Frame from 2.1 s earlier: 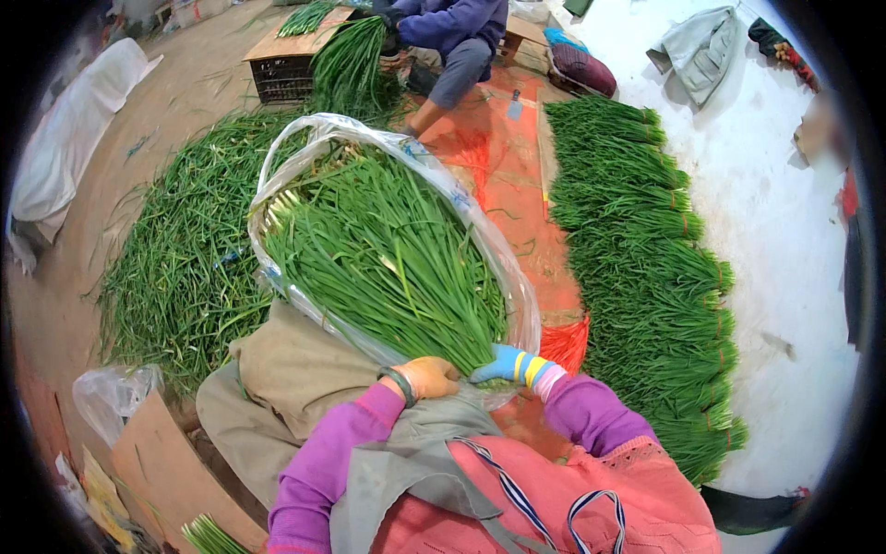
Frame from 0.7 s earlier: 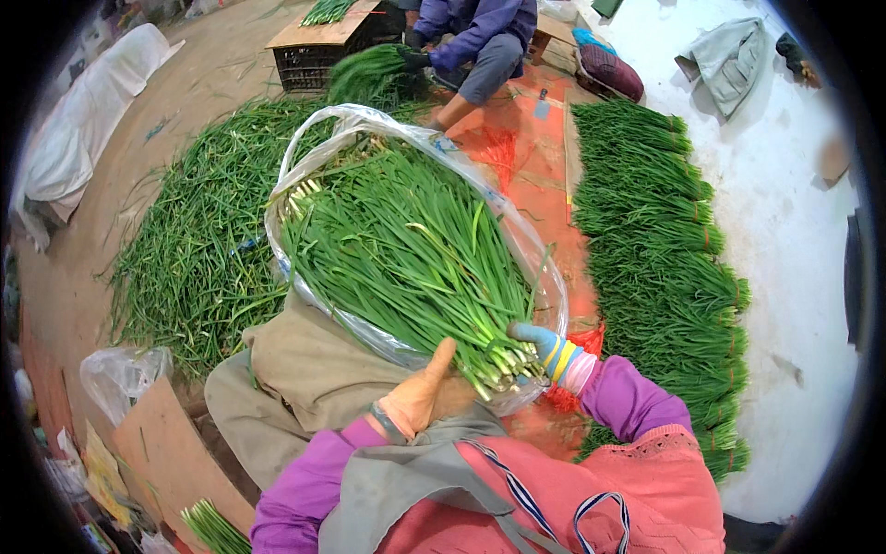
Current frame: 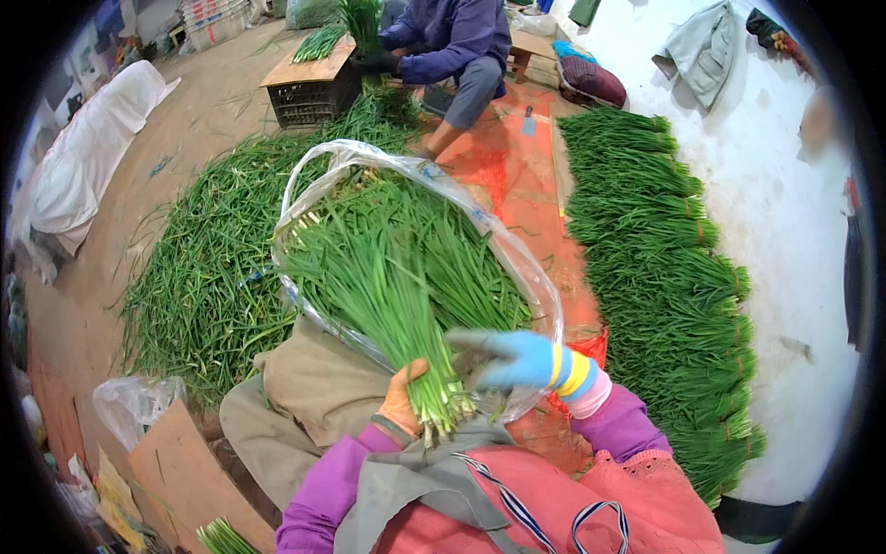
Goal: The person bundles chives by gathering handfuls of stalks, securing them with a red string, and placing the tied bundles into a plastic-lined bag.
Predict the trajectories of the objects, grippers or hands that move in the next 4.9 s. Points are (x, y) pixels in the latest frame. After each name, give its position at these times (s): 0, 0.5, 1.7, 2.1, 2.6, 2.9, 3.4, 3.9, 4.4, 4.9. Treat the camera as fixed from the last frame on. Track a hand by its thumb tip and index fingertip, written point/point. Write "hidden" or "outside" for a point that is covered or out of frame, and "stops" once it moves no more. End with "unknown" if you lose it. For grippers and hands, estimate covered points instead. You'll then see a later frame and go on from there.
handful of green chives: (401, 325) (388, 338) (190, 395) (52, 434) (95, 449) (85, 445) hidden (36, 367) (40, 334) (48, 350)
left hand: (419, 359)/(453, 356) (386, 371)/(437, 343) (207, 428)/(206, 398) (111, 459)/(83, 441) (140, 464)/(117, 442) (85, 432)/(69, 418) unknown
right hand: (471, 380)/(457, 345) (461, 383)/(461, 354) (177, 394)/(172, 371) (92, 486)/(52, 439) (123, 478)/(94, 445) (130, 478)/(99, 432) (204, 356)/(204, 356) (210, 355)/(213, 356) (173, 403)/(168, 418) (248, 355)/(250, 346)

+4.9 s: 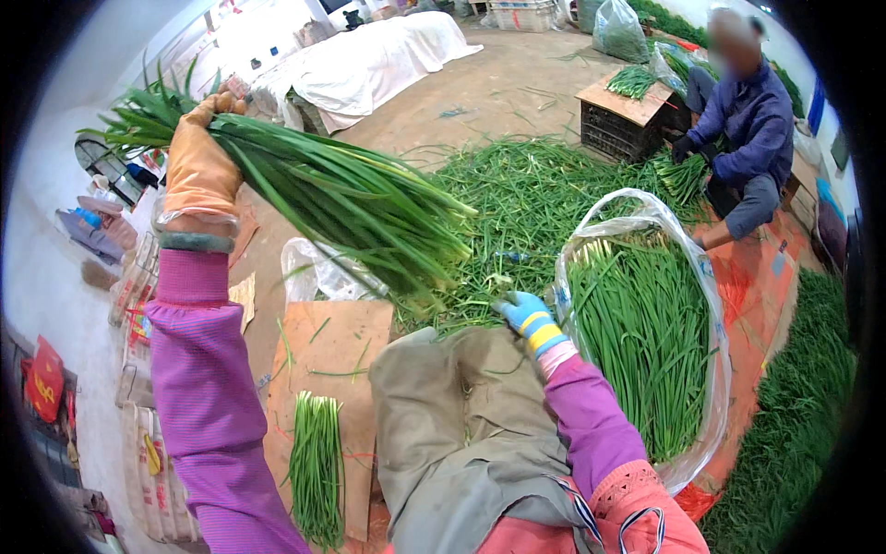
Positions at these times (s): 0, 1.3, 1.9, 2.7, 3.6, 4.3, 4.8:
handful of green chives: (318, 187) (318, 193) (366, 377) (379, 395) stops
left hand: (204, 95)/(216, 87) (218, 100)/(230, 97) (266, 385)/(278, 380) (303, 408)/(318, 396) (304, 427)/(319, 414) (304, 435)/(321, 421) (301, 439)/(316, 423)
right hand: (488, 314)/(490, 308) (444, 277)/(432, 269) (454, 383)/(449, 371) (481, 370)/(482, 355) (545, 253)/(536, 254) (458, 306)/(451, 297) (437, 355)/(435, 338)

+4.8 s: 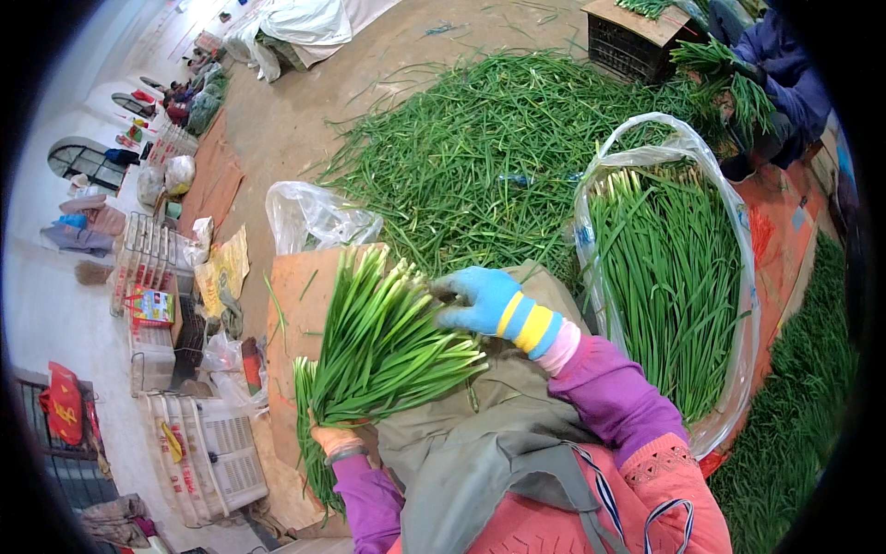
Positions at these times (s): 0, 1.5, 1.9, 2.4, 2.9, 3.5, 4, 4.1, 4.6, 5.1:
handful of green chives: (383, 353) (386, 352) (382, 355) (384, 352) (383, 355) (387, 354) (386, 356) (388, 355) (388, 356) (382, 373)
left hand: (306, 408)/(320, 387) (316, 410)/(329, 391) (317, 411)/(329, 391) (317, 411)/(331, 392) (318, 412)/(331, 390) (319, 401)/(335, 380) (310, 400)/(317, 378) (310, 401)/(314, 382) (304, 400)/(312, 394) (283, 393)/(299, 406)
right hand: (440, 317)/(438, 293) (460, 300)/(447, 291) (536, 233)/(523, 235) (466, 291)/(467, 288) (594, 196)/(583, 192) (526, 239)/(512, 238) (410, 297)/(410, 278) (422, 297)/(420, 283) (540, 146)/(530, 143) (410, 332)/(404, 317)

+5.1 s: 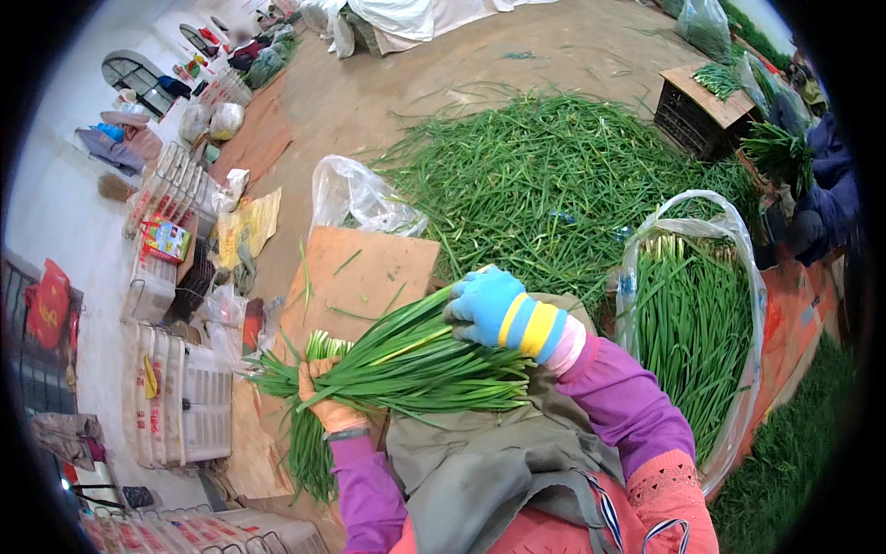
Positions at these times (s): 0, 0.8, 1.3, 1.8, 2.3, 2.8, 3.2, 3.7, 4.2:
handful of green chives: (408, 367) (396, 260) (451, 368) (439, 374) (444, 377) (450, 370) (460, 371) stops
left hand: (300, 363)/(314, 380) (294, 191)/(314, 159) (403, 452)/(442, 457) (380, 483)/(401, 484) (395, 489)/(423, 483) (396, 489)/(422, 481) (401, 491)/(434, 487) stops
right hand: (457, 333)/(453, 317) (580, 277)/(582, 265) (595, 292)/(590, 287) (474, 309)/(495, 246) (467, 312)/(466, 292) (476, 298)/(478, 291) (478, 273)/(444, 261) (456, 240)/(449, 233) (547, 184)/(556, 172)

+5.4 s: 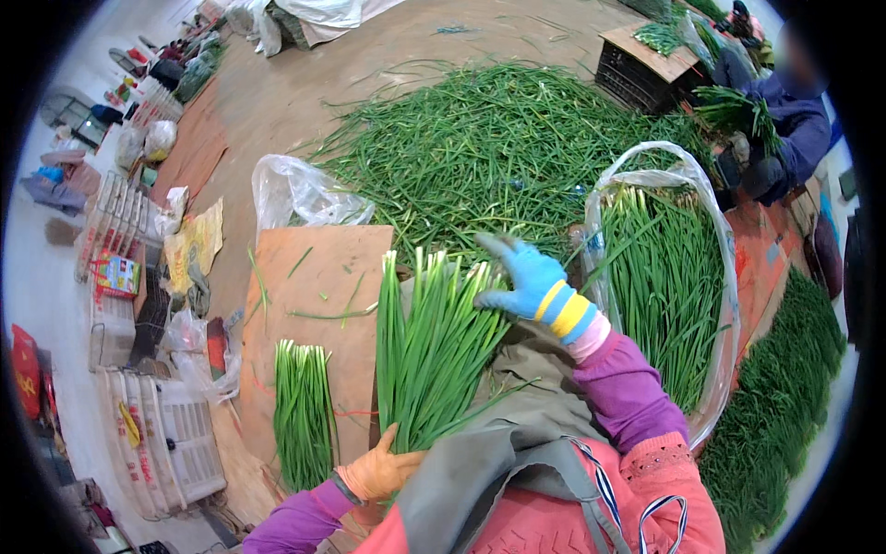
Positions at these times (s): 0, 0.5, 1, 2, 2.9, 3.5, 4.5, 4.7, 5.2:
left hand: (410, 482)/(429, 470) (413, 482)/(429, 468) (419, 482)/(436, 465) (424, 474)/(436, 461) (417, 481)/(435, 465) (426, 476)/(441, 459) (426, 477)/(436, 461) (427, 475)/(437, 458) (419, 472)/(431, 460)
right hand: (483, 297)/(486, 247) (521, 275)/(519, 262) (466, 273)/(459, 272) (430, 321)/(422, 318) (440, 275)/(462, 261) (449, 277)/(460, 268) (518, 124)/(517, 129) (434, 228)/(431, 189) (490, 141)/(492, 128)

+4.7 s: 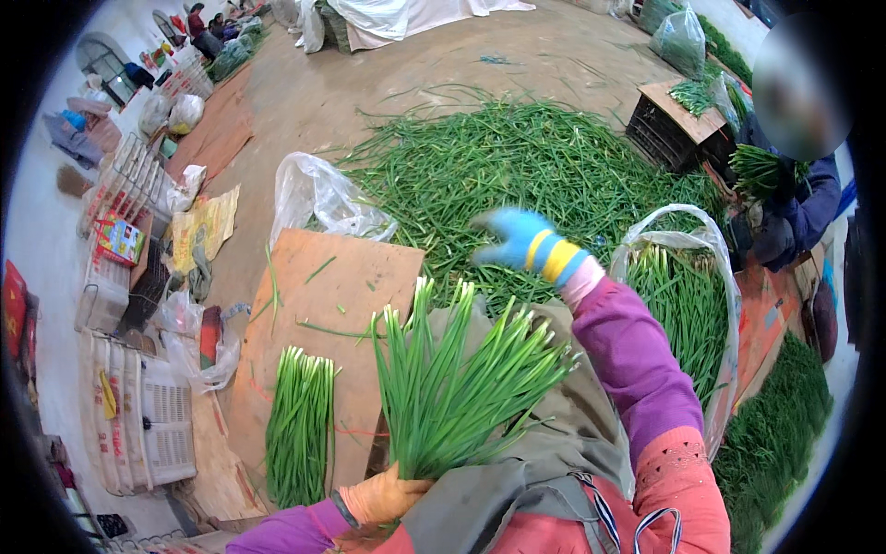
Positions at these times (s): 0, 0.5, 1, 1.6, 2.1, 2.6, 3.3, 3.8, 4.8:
handful of green chives: (450, 388) (451, 391) (445, 389) (437, 390) (430, 391) (419, 398) stops
left hand: (428, 502)/(440, 486) (420, 497)/(434, 487) (415, 499)/(426, 491) (405, 498)/(414, 490) (402, 495)/(409, 488) (397, 503)/(406, 495) (400, 504)/(408, 494) (401, 506)/(410, 498) (396, 503)/(398, 499)
right hand: (474, 260)/(474, 220) (536, 182)/(540, 170) (460, 277)/(450, 271) (557, 412)/(550, 365) (589, 366)/(576, 356) (493, 343)/(487, 332) (636, 184)/(636, 174) (513, 376)/(504, 381) (526, 378)/(526, 365)

